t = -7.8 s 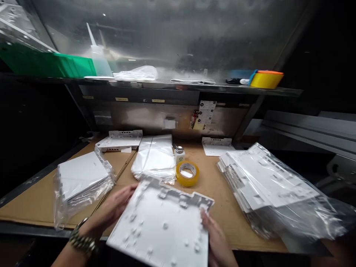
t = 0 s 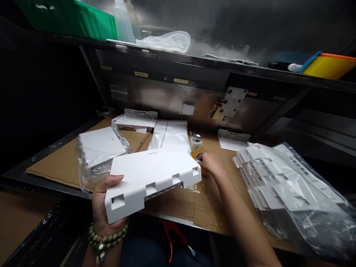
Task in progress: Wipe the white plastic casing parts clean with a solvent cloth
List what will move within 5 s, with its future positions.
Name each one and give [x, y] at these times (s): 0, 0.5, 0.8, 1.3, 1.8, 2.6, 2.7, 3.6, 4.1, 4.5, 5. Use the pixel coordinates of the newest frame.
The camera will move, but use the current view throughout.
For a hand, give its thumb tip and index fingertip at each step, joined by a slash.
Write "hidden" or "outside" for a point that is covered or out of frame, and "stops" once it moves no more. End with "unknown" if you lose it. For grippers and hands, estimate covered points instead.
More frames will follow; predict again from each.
white plastic casing: hidden [147, 175] [147, 177] [158, 187] [171, 185] [171, 184] [172, 185] [166, 169] [163, 167] [144, 171] [149, 181]
small white cloth: [199, 159] [210, 186] [176, 247] [221, 183] [222, 180] [221, 193] [204, 187] [179, 194] [164, 198] [201, 178] [214, 164]
right hand: [198, 162]/[197, 162] [206, 183]/[205, 175] [171, 258]/[168, 233] [228, 177]/[219, 173] [226, 182]/[223, 176] [224, 191]/[217, 183] [206, 192]/[199, 184] [155, 210]/[150, 202] [174, 198]/[169, 193] [206, 182]/[203, 176] [215, 169]/[213, 163]

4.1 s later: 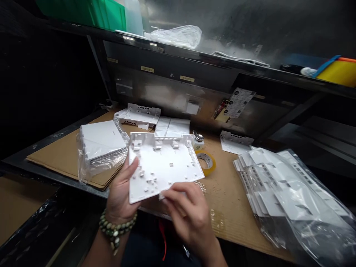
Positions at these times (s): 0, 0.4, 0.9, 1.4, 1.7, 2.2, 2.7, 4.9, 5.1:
white plastic casing: [163, 165] [144, 167] [148, 178] [152, 188] [163, 182] [181, 162] [190, 160] hidden hidden
small white cloth: [162, 197] [197, 179] [211, 167] [204, 161] [200, 159] [203, 160] [203, 156] [202, 164] [202, 164]
left hand: [138, 159]/[138, 147] [116, 157]/[118, 152] unknown
right hand: [173, 198]/[168, 192] [206, 183]/[204, 177] [217, 171]/[215, 165] [213, 164]/[211, 160] [207, 164]/[207, 157] [212, 165]/[216, 157] [213, 163]/[214, 156] unknown

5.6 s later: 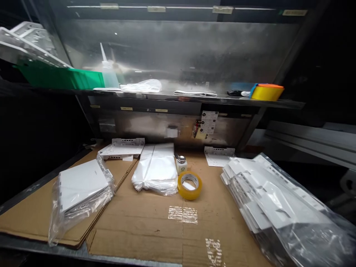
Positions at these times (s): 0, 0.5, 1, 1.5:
white plastic casing: hidden [175, 233] [220, 221] [217, 222]

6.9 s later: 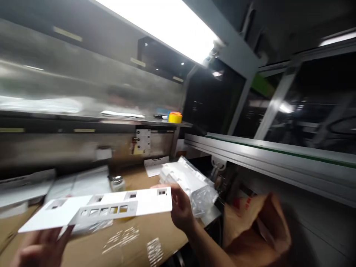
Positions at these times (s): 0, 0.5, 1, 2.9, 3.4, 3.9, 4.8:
white plastic casing: [100, 209] outside outside outside outside outside outside
small white cloth: hidden hidden hidden [64, 264] [71, 261] outside [133, 213]
right hand: [166, 196]/[158, 190] [135, 229]/[130, 220] [136, 238]/[135, 224] outside/[55, 255] outside/[68, 262] outside [133, 210]/[132, 210]

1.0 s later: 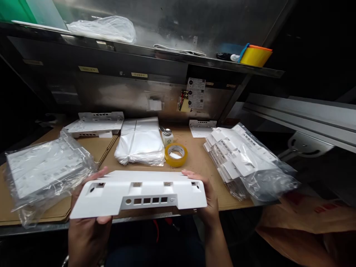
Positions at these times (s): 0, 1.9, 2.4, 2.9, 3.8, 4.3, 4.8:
white plastic casing: [140, 194] [103, 189] [109, 187] [115, 185] [132, 190] [131, 184] [134, 184]
small white cloth: hidden [137, 185] [142, 186] [108, 214] [185, 166] [202, 169] [191, 173]
left hand: [114, 202]/[104, 174] [71, 207]/[59, 210] unknown
right hand: [190, 189]/[190, 178] [133, 185]/[131, 177] [143, 191]/[140, 187] [109, 217]/[104, 210] [187, 163]/[183, 163] [203, 166]/[201, 162] [193, 172]/[191, 164]

